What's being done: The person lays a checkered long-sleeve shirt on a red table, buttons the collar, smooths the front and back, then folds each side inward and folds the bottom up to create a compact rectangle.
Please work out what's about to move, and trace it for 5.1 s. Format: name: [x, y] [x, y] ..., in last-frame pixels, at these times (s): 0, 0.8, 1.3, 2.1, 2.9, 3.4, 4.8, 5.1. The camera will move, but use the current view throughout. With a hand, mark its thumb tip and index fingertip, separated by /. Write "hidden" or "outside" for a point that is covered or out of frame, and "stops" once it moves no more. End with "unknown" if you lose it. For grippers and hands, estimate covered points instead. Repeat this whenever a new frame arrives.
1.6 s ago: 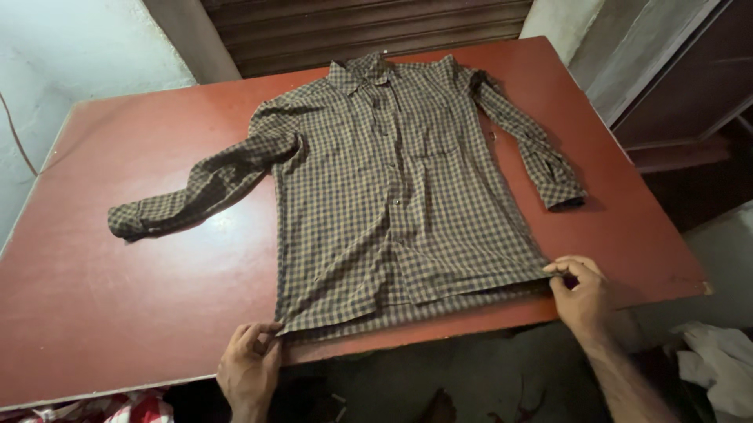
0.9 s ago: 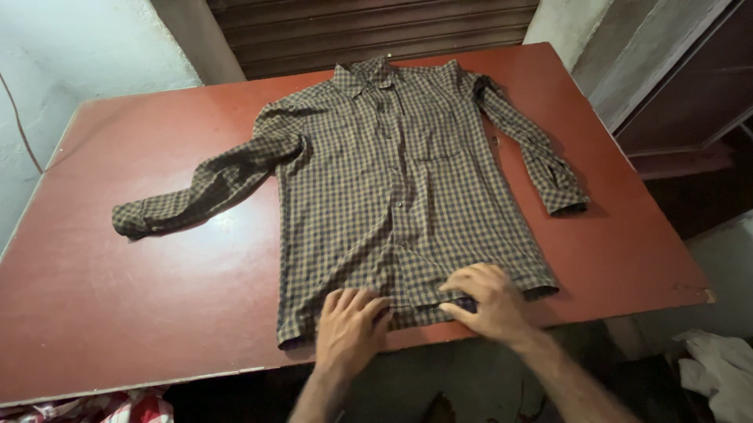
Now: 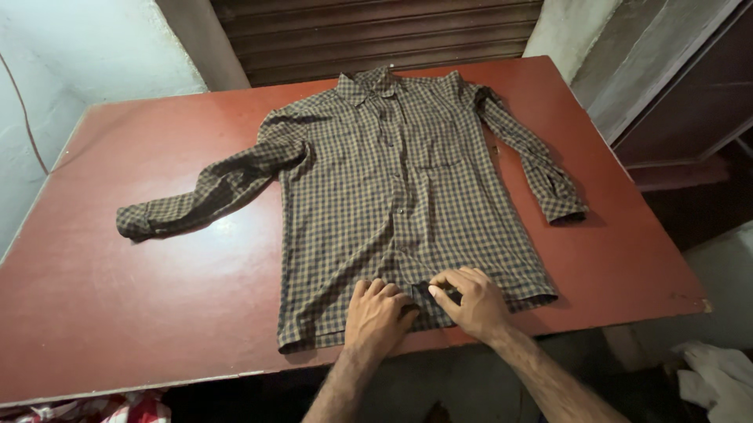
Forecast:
left hand: [415, 311]/[408, 302] [419, 310]/[416, 306] [442, 319]/[433, 314] [349, 286]/[315, 251] [411, 230]/[407, 197] [409, 233]/[397, 199] [363, 205]/[346, 173] [332, 202]/[310, 173]
right hand: [432, 290]/[437, 285] [436, 285]/[439, 278] [440, 306]/[438, 300] [489, 278]/[512, 238] [436, 220]/[442, 191] [463, 229]/[491, 201] [417, 199]/[430, 170] [447, 193]/[464, 164]

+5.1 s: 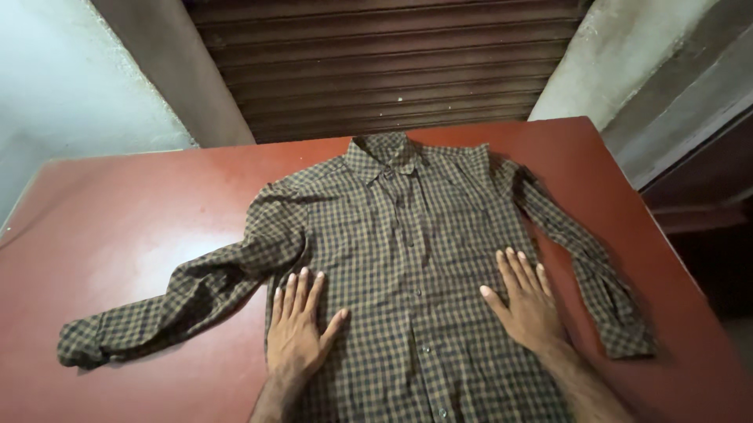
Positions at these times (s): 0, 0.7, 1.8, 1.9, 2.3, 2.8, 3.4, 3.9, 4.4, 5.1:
left hand: [344, 312]/[316, 273] [407, 262]/[395, 225] [149, 286]/[132, 281] [114, 309]/[100, 315] [73, 335]/[72, 334] [279, 249]/[272, 233] [368, 302]/[333, 250] [383, 386]/[354, 339] [284, 322]/[300, 319] [168, 313]/[162, 306]
right hand: [483, 293]/[503, 254] [412, 252]/[423, 219] [546, 210]/[559, 200] [546, 219]/[561, 204] [520, 225]/[542, 199] [359, 284]/[360, 248] [394, 269]/[386, 252] [407, 368]/[405, 353] [316, 350]/[313, 330] [454, 254]/[459, 252]

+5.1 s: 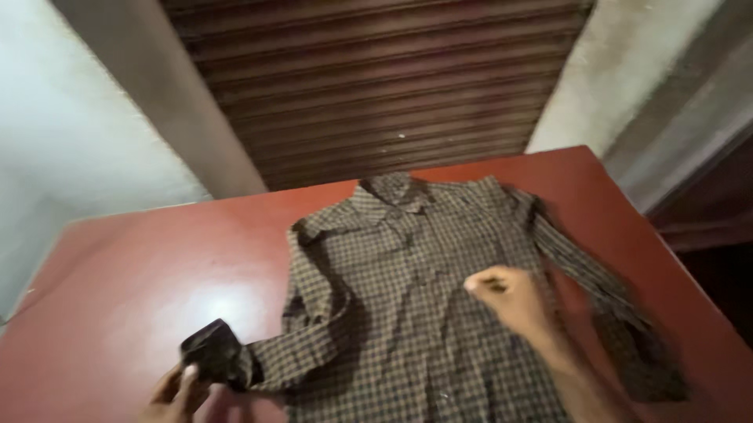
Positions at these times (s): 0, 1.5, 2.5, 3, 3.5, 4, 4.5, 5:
checkered long-sleeve shirt: [424, 323] [424, 318] [430, 319] [417, 317] [392, 330] [388, 316] [389, 316] [342, 311]
left hand: [193, 359]/[187, 352] [335, 284]/[327, 266] [332, 254]/[318, 243] [388, 256]/[389, 262] [376, 347]/[372, 340] [366, 368]/[366, 352] [347, 372]/[351, 353] [229, 308]/[230, 286]
right hand: [469, 283]/[473, 280] [521, 264]/[528, 280] [483, 202]/[487, 191] [420, 264]/[428, 260] [368, 269]/[366, 272] [318, 212]/[302, 220] [346, 216]/[329, 222] [442, 197]/[426, 191]

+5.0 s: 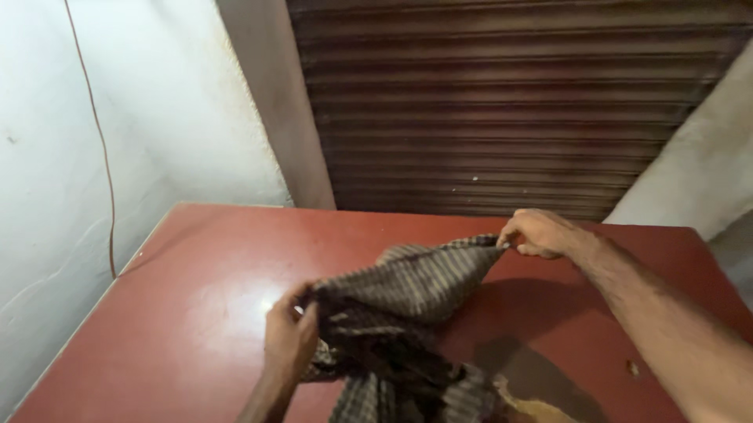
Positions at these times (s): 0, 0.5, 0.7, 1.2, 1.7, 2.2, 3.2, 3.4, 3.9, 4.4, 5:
checkered long-sleeve shirt: [400, 335] [442, 322] [473, 314] [509, 342] [520, 418] [562, 421] [473, 336] [473, 336] [469, 347] [477, 340] [471, 345]
left hand: [316, 302]/[320, 284] [284, 225]/[282, 220] [278, 198]/[282, 195] [238, 171]/[246, 186] [340, 307]/[341, 318] [337, 370]/[343, 363] [356, 364]/[343, 348] [363, 400]/[345, 386] [354, 405]/[332, 392] [336, 340]/[347, 318] outside
right hand: [519, 251]/[504, 242] [688, 186]/[671, 190] outside outside outside outside [609, 355]/[606, 332] [622, 407]/[624, 389] [605, 413]/[610, 401] [692, 362]/[659, 338] [582, 413]/[610, 397]

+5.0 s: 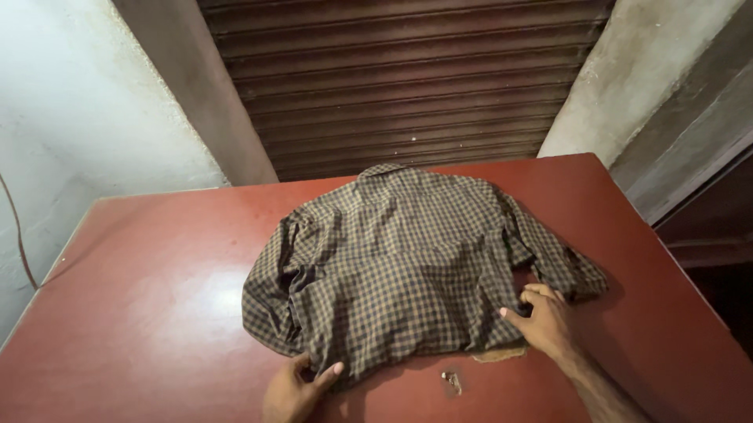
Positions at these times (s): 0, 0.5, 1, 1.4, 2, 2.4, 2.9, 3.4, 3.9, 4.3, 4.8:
checkered long-sleeve shirt: [406, 276] [423, 297] [426, 319] [420, 331] [443, 347] [443, 341] [446, 344] [443, 344] [439, 346] stops
left hand: [336, 369]/[322, 367] [320, 371]/[324, 367] outside outside outside outside outside outside outside outside outside
right hand: [503, 312]/[524, 295] [565, 319]/[567, 317] [599, 419]/[631, 405] outside outside outside outside outside outside outside outside

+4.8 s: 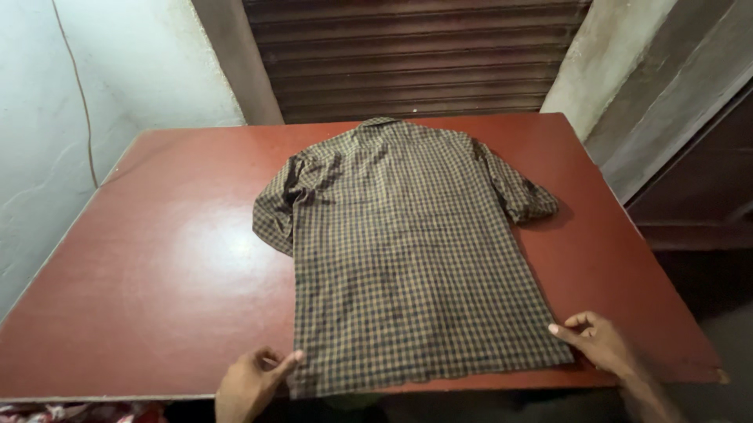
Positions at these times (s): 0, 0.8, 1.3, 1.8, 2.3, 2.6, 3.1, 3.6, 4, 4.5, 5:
checkered long-sleeve shirt: [405, 244] [402, 239] [398, 232] [395, 217] [401, 230] stops
left hand: [297, 358]/[279, 371] [280, 245]/[261, 250] [216, 207]/[205, 212] [210, 144]/[209, 140] [344, 176]/[329, 153] [346, 173]/[330, 148] [348, 163]/[335, 139] [388, 183]/[378, 163] [353, 183]/[339, 159] [390, 219]/[381, 195] [332, 229]/[314, 200]
right hand: [554, 329]/[571, 329] [520, 229]/[559, 226] [577, 203]/[575, 204] [597, 169]/[604, 160] [440, 160]/[441, 143] [441, 169]/[447, 151] [440, 163]/[450, 143] [396, 190]/[409, 169] [439, 185]/[455, 164] [397, 213]/[408, 191] [470, 231]/[491, 208]

